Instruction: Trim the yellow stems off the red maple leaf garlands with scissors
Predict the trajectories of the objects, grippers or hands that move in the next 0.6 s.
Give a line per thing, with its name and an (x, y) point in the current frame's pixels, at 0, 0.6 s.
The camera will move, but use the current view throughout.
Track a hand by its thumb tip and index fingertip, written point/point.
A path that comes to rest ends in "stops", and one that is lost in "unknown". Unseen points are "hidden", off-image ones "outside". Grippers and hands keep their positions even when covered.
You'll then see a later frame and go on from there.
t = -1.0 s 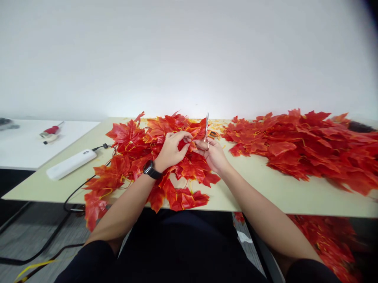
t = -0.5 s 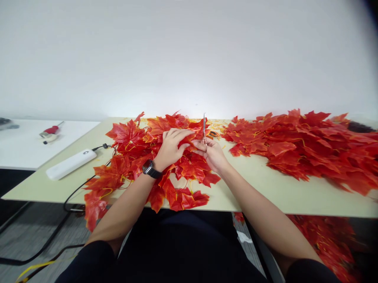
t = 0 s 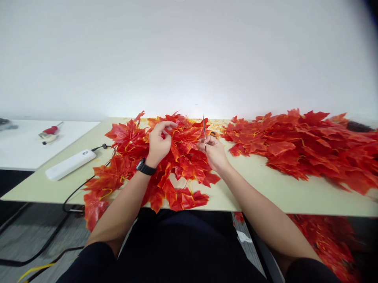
left hand: (168, 137)/(176, 126) (174, 136)/(151, 110)

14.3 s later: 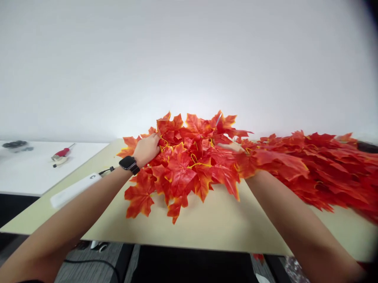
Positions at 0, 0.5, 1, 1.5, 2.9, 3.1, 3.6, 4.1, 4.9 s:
metal scissors: hidden hidden hidden (211, 161) (213, 160) (219, 158) (216, 163) (221, 161) (199, 170)
red maple leaf garland with yellow edges: (184, 157) (186, 161) (181, 169) (178, 169) (185, 174) (185, 175) (183, 178) stops
left hand: (155, 145)/(158, 142) (149, 147)/(153, 147) (161, 149)/(161, 151) (160, 152)/(162, 146) (196, 160)/(194, 160) (192, 163)/(191, 166) (198, 173)/(198, 169) (200, 179)/(199, 163) (193, 164)/(193, 165)

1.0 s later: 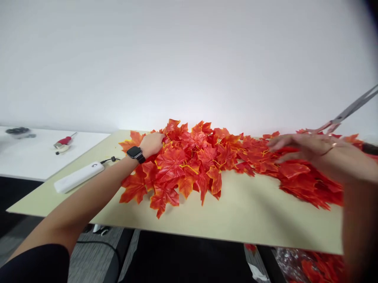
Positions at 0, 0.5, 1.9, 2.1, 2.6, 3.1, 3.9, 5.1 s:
metal scissors: hidden (213, 154) (215, 154) (221, 152) (218, 157) (223, 155) (200, 163) (197, 161)
red maple leaf garland with yellow edges: (182, 161) (179, 161) (186, 167) (186, 167) (184, 170) (185, 169) (184, 170) (182, 171)
left hand: (163, 141)/(163, 143) (162, 144)/(164, 138) (198, 153)/(196, 153) (193, 156)/(193, 158) (199, 166)/(199, 162) (201, 172)/(200, 156) (195, 157)/(194, 158) (188, 152)/(189, 152)

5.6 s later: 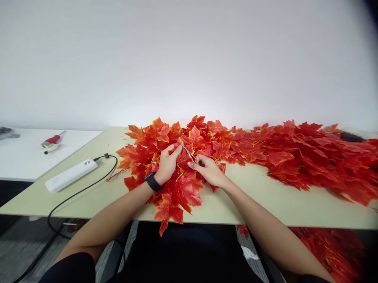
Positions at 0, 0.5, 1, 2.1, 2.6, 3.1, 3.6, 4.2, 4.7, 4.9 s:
metal scissors: (190, 155) (189, 153) (189, 153) (188, 155) (188, 154) (201, 145) (198, 146) (192, 151) (191, 154) (191, 155)
left hand: (182, 146)/(182, 148) (184, 146)/(184, 149) (183, 146)/(184, 150) (182, 146)/(182, 150) (182, 146)/(182, 150) (179, 144)/(178, 150) (190, 158)/(191, 143) (180, 145)/(175, 148) (181, 145)/(177, 148) (181, 146)/(178, 148)
right hand: (188, 163)/(199, 166) (188, 163)/(198, 166) (188, 163)/(197, 167) (186, 164)/(198, 168) (187, 163)/(198, 168) (195, 154)/(204, 158) (194, 157)/(203, 159) (191, 160)/(204, 162) (190, 163)/(203, 164) (190, 163)/(203, 165)

